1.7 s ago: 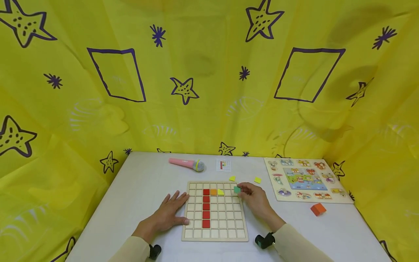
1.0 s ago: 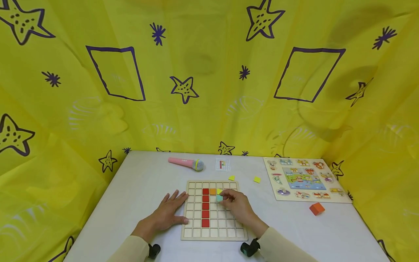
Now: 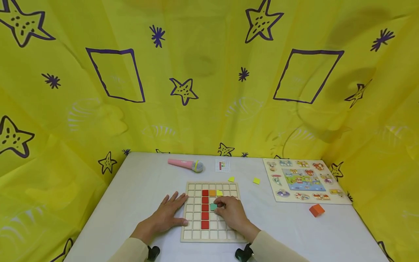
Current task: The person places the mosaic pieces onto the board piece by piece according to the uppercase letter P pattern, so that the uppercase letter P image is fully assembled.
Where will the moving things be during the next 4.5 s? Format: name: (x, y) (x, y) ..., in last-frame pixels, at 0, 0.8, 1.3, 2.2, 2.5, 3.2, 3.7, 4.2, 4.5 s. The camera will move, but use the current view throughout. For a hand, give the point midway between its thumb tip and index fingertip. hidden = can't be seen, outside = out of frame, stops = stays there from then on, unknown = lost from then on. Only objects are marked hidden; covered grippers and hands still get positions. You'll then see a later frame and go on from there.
yellow quarter-circle tile: (232, 179) (232, 179) (232, 179) (232, 179) (232, 179) (241, 180) (247, 180) (245, 185) (245, 186)
right hand: (217, 208) (216, 209) (216, 207) (240, 187) (242, 181) (235, 180) (248, 182) (248, 186) (247, 187)

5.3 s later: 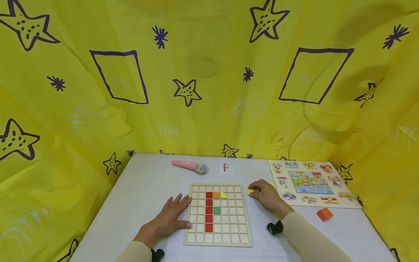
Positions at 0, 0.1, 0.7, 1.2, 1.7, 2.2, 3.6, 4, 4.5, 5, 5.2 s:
yellow quarter-circle tile: (250, 191) (250, 191) (250, 190) (251, 191) (249, 191) (251, 190) (250, 192) (243, 193) (231, 202) (225, 208) (225, 210)
right hand: (252, 192) (252, 192) (251, 192) (254, 192) (253, 193) (254, 192) (253, 192) (248, 194) (235, 202) (229, 208) (228, 210)

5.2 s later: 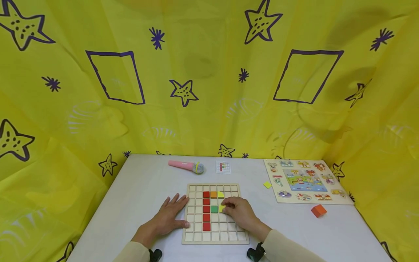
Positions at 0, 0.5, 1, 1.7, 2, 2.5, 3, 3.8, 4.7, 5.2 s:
yellow square tile: (267, 185) (267, 185) (267, 185) (267, 185) (267, 185) (267, 185) (259, 188) (257, 189) (249, 184) (234, 188)
right hand: (225, 209) (224, 209) (223, 208) (244, 190) (264, 185) (272, 184) (266, 188) (261, 190) (254, 186) (239, 189)

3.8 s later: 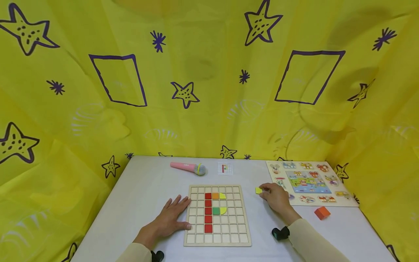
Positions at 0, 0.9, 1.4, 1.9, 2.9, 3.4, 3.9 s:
yellow square tile: (259, 191) (251, 186) (236, 189) (227, 196) (223, 202) stops
right hand: (264, 192) (256, 187) (241, 190) (231, 197) (228, 203) stops

